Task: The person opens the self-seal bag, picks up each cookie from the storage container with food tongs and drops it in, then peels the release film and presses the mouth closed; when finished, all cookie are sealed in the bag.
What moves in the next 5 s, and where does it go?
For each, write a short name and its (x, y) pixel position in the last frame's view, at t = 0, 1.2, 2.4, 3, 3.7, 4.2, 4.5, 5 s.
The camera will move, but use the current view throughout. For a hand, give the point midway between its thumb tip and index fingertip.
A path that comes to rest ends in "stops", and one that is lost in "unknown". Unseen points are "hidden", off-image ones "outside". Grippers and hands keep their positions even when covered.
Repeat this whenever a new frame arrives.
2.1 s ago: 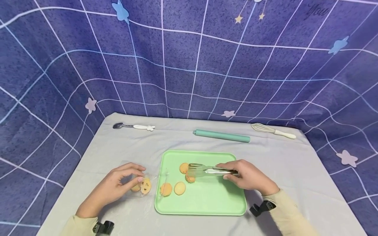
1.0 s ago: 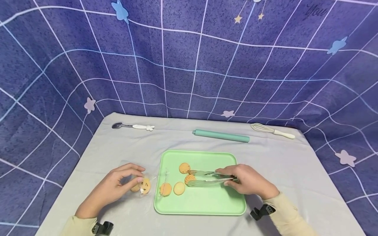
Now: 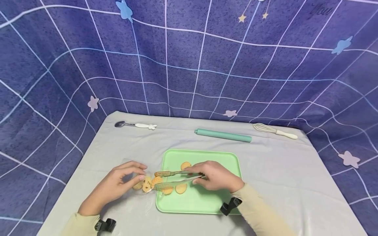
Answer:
metal food tongs: (179, 178) (186, 173) (212, 163) (208, 164) (186, 176) (171, 175) (185, 176) (205, 182)
round cookie with dark specks: (186, 166) (186, 166) (186, 166) (189, 162) (164, 177) (151, 177) stops
right hand: (184, 176) (189, 173) (215, 165) (212, 165) (191, 175) (177, 175) (189, 176) (208, 183)

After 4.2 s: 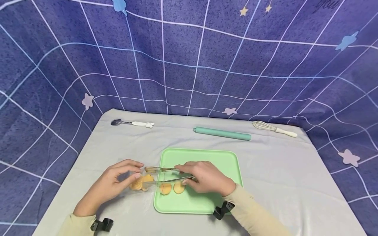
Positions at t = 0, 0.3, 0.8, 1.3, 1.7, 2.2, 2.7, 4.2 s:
metal food tongs: (169, 175) (183, 176) (204, 182) (209, 173) (203, 173) (204, 173) (182, 178) (190, 184)
round pale yellow cookie: (179, 187) (179, 187) (180, 184) (182, 174) (181, 173) (182, 173) (160, 180) (151, 183)
right hand: (175, 175) (187, 177) (207, 183) (213, 174) (206, 175) (207, 176) (187, 180) (196, 184)

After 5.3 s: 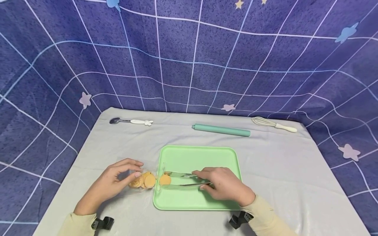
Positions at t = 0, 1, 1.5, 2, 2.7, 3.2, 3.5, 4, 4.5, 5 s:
metal food tongs: (188, 180) (185, 176) (197, 174) (171, 175) (170, 175) (251, 167) (266, 174) (265, 180) stops
scalloped orange cookie: (165, 180) (167, 176) (176, 172) (150, 175) (143, 175) hidden hidden hidden hidden hidden
right hand: (193, 181) (192, 177) (201, 176) (178, 176) (177, 175) (247, 164) (263, 174) (263, 179) (191, 169) (139, 189)

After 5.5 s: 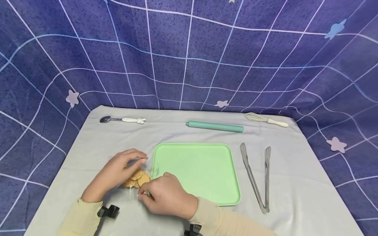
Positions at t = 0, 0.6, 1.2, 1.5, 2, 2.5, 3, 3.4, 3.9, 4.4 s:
clear self-seal bag: (138, 178) (140, 173) (143, 175) (143, 175) (142, 176) (142, 176) (143, 176) (142, 176) (144, 173) (145, 172)
thin clear release film strip: hidden hidden hidden hidden hidden hidden (164, 167) (166, 163) (177, 171) (222, 199)
left hand: (142, 160) (150, 154) (153, 155) (154, 157) (153, 159) (152, 160) (154, 161) (152, 162) (146, 156) (147, 152)
right hand: (135, 197) (136, 195) (158, 156) (157, 155) (157, 156) (161, 157) (164, 158) (170, 155) (189, 168) (227, 198)

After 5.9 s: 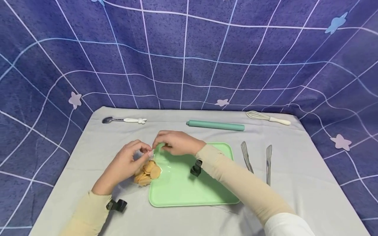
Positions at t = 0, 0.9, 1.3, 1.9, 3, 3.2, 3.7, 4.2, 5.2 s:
clear self-seal bag: (147, 170) (148, 166) (146, 152) (176, 131) (195, 139) stops
left hand: (147, 155) (146, 180) (121, 156) (145, 123) (167, 127) (166, 126) (169, 127) stops
right hand: (155, 149) (150, 156) (158, 131) (195, 114) (214, 125) stops

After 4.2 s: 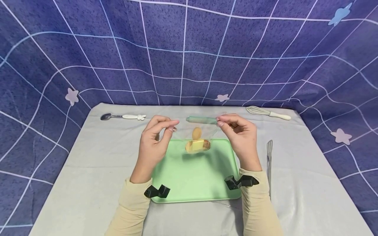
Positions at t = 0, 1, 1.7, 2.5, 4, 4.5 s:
clear self-seal bag: (197, 136) (195, 134) (194, 136) (196, 137) (142, 166) (132, 174)
left hand: (171, 124) (168, 125) (169, 125) (170, 126) (107, 155) (111, 146)
right hand: (216, 121) (215, 122) (212, 126) (215, 126) (163, 160) (147, 149)

